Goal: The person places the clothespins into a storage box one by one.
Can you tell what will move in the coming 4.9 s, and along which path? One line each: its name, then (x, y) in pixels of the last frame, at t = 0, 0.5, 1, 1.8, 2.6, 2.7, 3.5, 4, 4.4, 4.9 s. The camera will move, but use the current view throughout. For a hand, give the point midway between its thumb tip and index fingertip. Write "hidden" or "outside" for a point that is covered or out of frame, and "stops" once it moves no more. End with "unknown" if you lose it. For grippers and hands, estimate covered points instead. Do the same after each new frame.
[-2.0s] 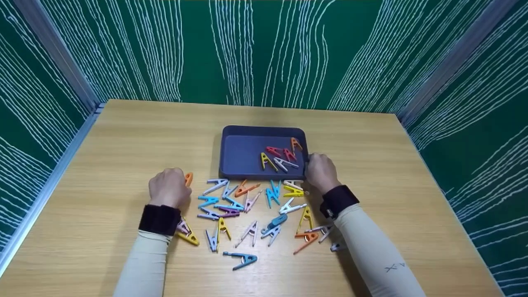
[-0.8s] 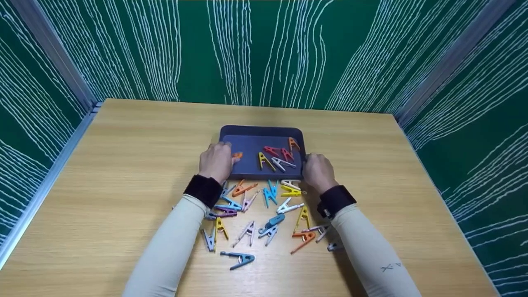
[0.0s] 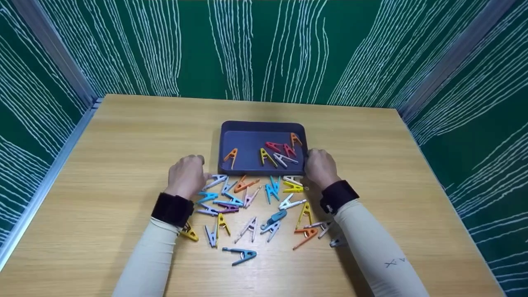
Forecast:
pale blue clothespin: (217, 180) (218, 179) (208, 172) (238, 148) (252, 158) stops
turquoise clothespin: (210, 196) (210, 196) (210, 196) (210, 196) (210, 196) (210, 196) (210, 196) (210, 196) (210, 196) (211, 181)
left hand: (219, 169) (220, 181) (210, 178) (245, 155) (260, 151) (259, 151) (220, 181) (211, 194) (209, 195) (215, 187)

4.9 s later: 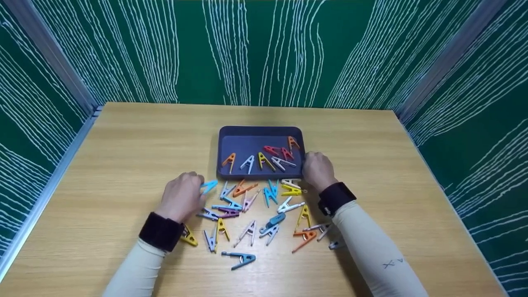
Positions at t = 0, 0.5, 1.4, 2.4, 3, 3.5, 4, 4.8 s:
turquoise clothespin: (210, 186) (237, 156) (244, 156) stops
pale blue clothespin: (210, 215) (210, 215) (210, 215) (210, 215) (211, 215) (216, 210) (232, 182) (237, 139)
left hand: (213, 192) (242, 161) (248, 151) (225, 194) (211, 211) (216, 212) (237, 190) (245, 141)

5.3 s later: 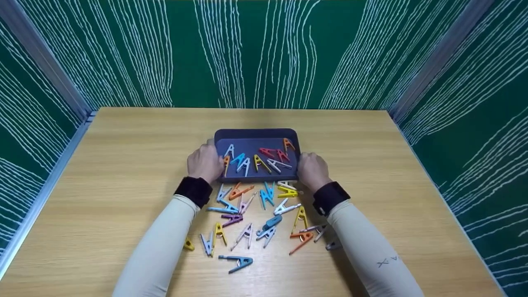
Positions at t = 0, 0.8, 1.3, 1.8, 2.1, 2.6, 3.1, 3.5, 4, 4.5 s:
pale blue clothespin: (332, 245) (332, 245) (332, 245) (332, 245) (333, 243) (334, 243) (323, 219) (303, 187) (283, 155) (278, 154)
left hand: (228, 150) (226, 163) stops
right hand: (314, 163) (315, 163) (319, 162) (334, 205) (342, 234) (349, 239) (339, 221) (317, 192) (297, 156) (296, 147)

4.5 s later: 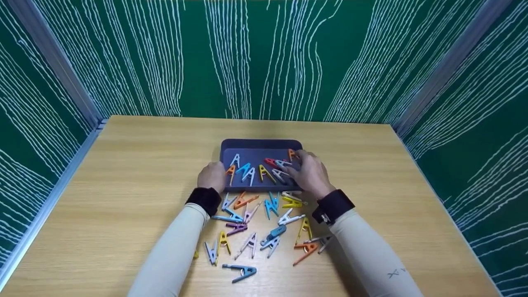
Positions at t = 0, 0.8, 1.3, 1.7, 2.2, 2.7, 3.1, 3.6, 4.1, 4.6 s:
pale pink clothespin: (323, 242) (323, 242) (320, 243) (322, 238) (322, 233) (313, 202) (294, 163) (284, 169) stops
right hand: (301, 158) (321, 193) (335, 235) (342, 239) (340, 242) (328, 208) (307, 170) (303, 159) (310, 175) (313, 207)

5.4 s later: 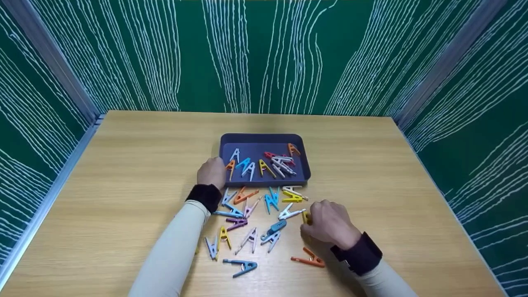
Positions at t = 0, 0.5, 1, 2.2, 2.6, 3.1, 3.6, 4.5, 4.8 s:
yellow clothespin: (306, 217) (310, 212) (298, 173) (299, 163) (294, 166) stops
left hand: (232, 165) (232, 165) (232, 164) (231, 164) (232, 165) (232, 166) (224, 171) (184, 221) (186, 225)
right hand: (322, 224) (326, 216) (311, 179) (314, 166) (312, 166) (316, 168) stops

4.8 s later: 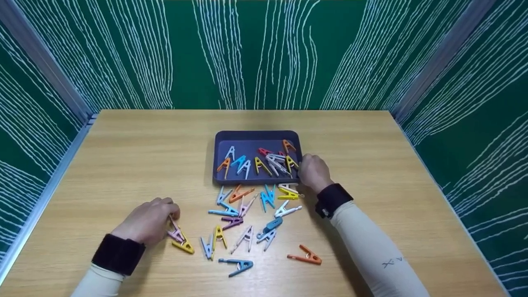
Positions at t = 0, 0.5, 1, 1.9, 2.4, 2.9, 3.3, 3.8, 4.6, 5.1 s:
pale pink clothespin: (177, 233) (177, 233) (212, 190) (241, 159) stops
yellow clothespin: (185, 246) (185, 246) (185, 246) (185, 246) (185, 246) (185, 246) (188, 244) (200, 228) (227, 169) (239, 151)
left hand: (181, 224) (180, 231) (218, 195) (244, 154) (219, 184) (202, 228) (195, 235) (206, 230) (235, 176) (247, 152)

